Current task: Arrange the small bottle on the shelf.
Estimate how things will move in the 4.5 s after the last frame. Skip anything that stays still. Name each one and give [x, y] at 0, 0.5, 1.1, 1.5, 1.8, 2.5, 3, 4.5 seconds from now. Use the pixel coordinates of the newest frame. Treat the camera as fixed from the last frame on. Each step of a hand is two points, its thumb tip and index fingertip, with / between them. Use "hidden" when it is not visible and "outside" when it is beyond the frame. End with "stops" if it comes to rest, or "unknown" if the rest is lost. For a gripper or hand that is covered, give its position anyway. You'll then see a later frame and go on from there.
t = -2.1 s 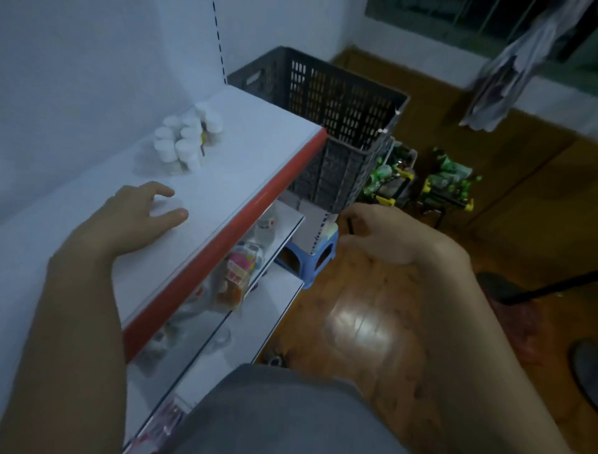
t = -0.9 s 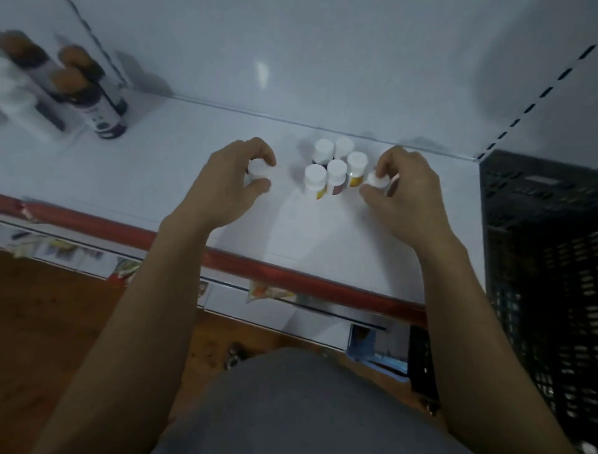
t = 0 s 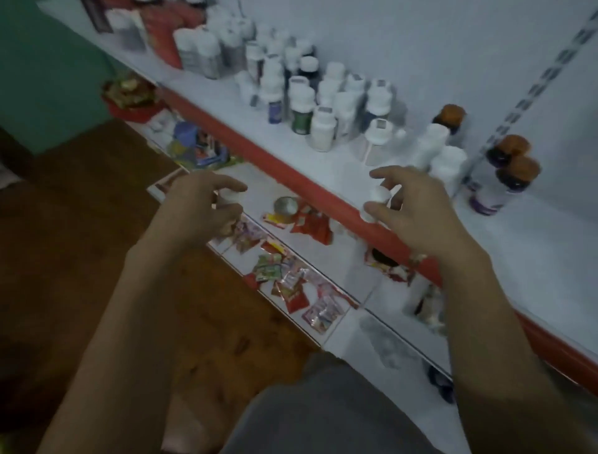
small white bottle: [227, 199] [26, 140] outside outside outside outside outside hidden
small white bottle: [377, 202] [143, 128] [32, 65] [14, 10] outside outside outside hidden
left hand: [243, 206]/[246, 187] [38, 139]/[39, 124] outside outside outside outside outside outside
right hand: [364, 207]/[368, 178] [132, 133]/[138, 128] [20, 69]/[34, 68] [8, 15]/[14, 8] outside outside outside outside

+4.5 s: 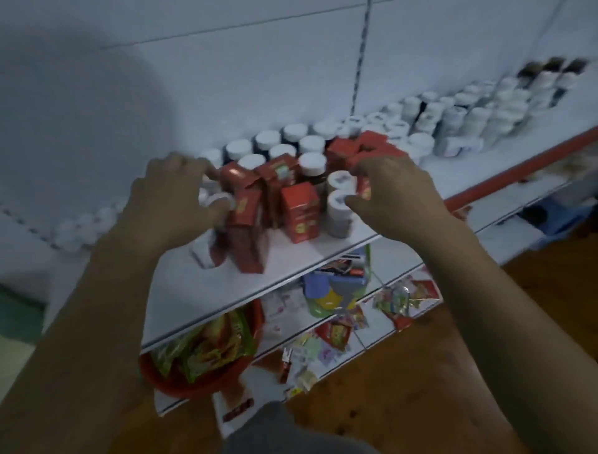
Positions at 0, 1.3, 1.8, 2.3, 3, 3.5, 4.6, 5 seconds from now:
small white bottle: hidden hidden outside outside outside outside [568, 212] [492, 291]
left hand: [228, 205]/[215, 184] outside outside outside outside outside outside [567, 442]/outside
right hand: [347, 195]/[355, 175] outside outside outside outside outside [568, 225]/[565, 220] [498, 305]/[489, 303]

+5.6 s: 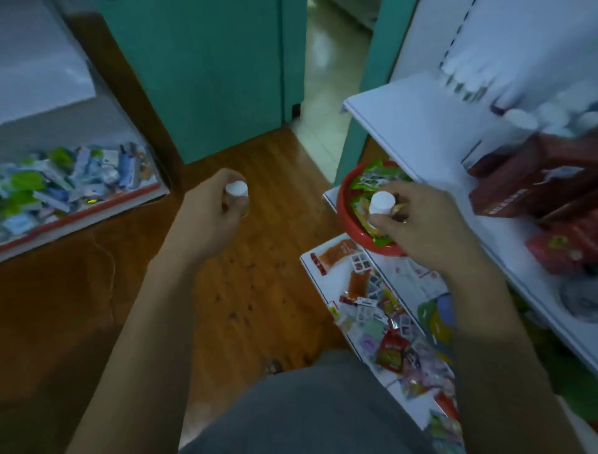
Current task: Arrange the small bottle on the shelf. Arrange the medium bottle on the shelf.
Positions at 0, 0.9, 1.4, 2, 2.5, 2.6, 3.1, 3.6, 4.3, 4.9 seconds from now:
small white bottle with yellow label: [236, 194] [378, 60] [456, 30] [513, 97] [501, 98] [501, 100] [500, 104] [497, 84] hidden hidden
small white bottle: [381, 207] [464, 106] [488, 85] [488, 85] [488, 85] [488, 85] [488, 85] [488, 85] hidden hidden
medium white bottle with red label: hidden [531, 120] [531, 120] [531, 120] [531, 120] [531, 120] [531, 120] [531, 120] [526, 124] [549, 33]
medium white bottle with red label: hidden [507, 136] [507, 136] [507, 136] [507, 136] [507, 136] [507, 136] [507, 136] [493, 138] [587, 165]
left hand: [246, 194]/[247, 181] [384, 63]/[387, 57] [458, 34]/[465, 23] [471, 36]/[478, 27] [460, 76]/[466, 54] [460, 76]/[466, 54] [468, 86]/[463, 60] [446, 74]/[455, 61] [526, 118]/[578, 122] [573, 37]/outside
right hand: [368, 218]/[372, 201] [455, 109]/[466, 106] [476, 104]/[511, 87] [500, 97]/[525, 96] [478, 91]/[511, 94] [480, 90]/[513, 96] [473, 95]/[511, 98] [483, 91]/[521, 88] [490, 119]/[527, 123] outside

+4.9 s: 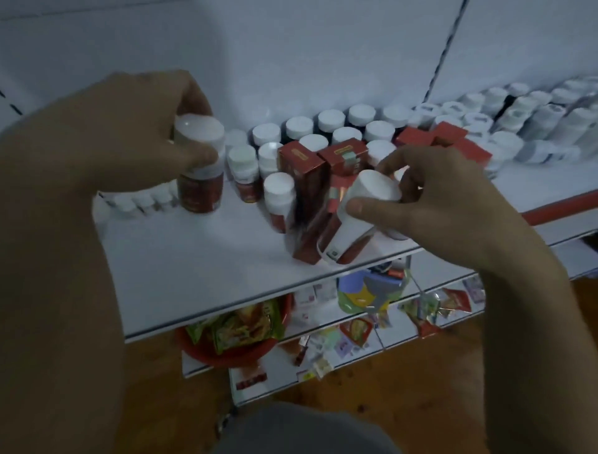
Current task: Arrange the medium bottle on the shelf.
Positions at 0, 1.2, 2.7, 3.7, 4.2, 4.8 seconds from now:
medium white bottle with red label: [200, 164] outside outside stops
medium white bottle with red label: [359, 216] outside outside outside stops
left hand: [223, 155]/[210, 122] outside outside outside outside outside
right hand: [346, 203]/[372, 182] outside outside outside outside outside

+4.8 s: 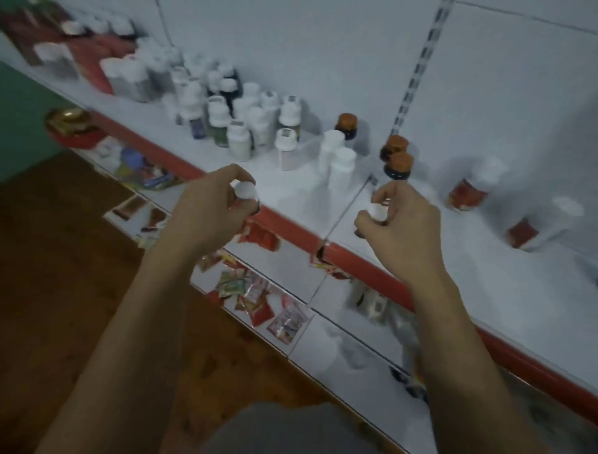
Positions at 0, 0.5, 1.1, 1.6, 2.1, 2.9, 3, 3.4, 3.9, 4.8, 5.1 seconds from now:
small white bottle with yellow label: hidden hidden hidden hidden hidden [40, 10] [43, 9] [53, 15] hidden hidden hidden
small white bottle with dark red label: [374, 218] [69, 204] outside outside outside [43, 7] [48, 4] [55, 12] hidden hidden hidden
small white bottle with dark red label: [247, 197] outside outside outside outside outside outside outside outside outside [43, 1]
left hand: [257, 200]/[253, 187] outside outside outside outside outside outside outside outside outside outside
right hand: [362, 219]/[372, 207] [57, 202]/[67, 202] outside outside outside [42, 7]/[46, 1] [47, 5]/outside [55, 14]/[55, 10] [68, 30]/[77, 19] [58, 27]/[64, 8] [48, 14]/[52, 6]

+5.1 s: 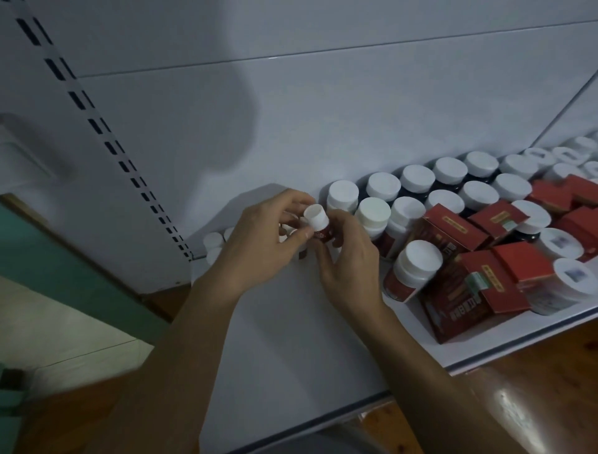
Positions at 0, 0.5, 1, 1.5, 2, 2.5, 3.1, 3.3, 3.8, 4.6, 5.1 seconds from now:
small white bottle with dark red label: [319, 223] [316, 239] [316, 239] [316, 239] hidden hidden hidden hidden hidden hidden hidden
medium white bottle with red label: [341, 198] [341, 198] [342, 210] [306, 180] outside outside outside outside outside outside outside
medium white bottle with red label: [371, 219] [371, 219] [357, 231] [402, 200] outside outside outside outside outside outside outside
left hand: [308, 227]/[312, 203] [288, 241]/[297, 227] [324, 212]/[353, 186] [306, 176]/[299, 139] outside outside outside outside outside outside outside
right hand: [315, 240]/[325, 218] [320, 253]/[326, 219] [369, 227]/[371, 203] [397, 198]/[418, 155] outside outside outside outside outside outside outside

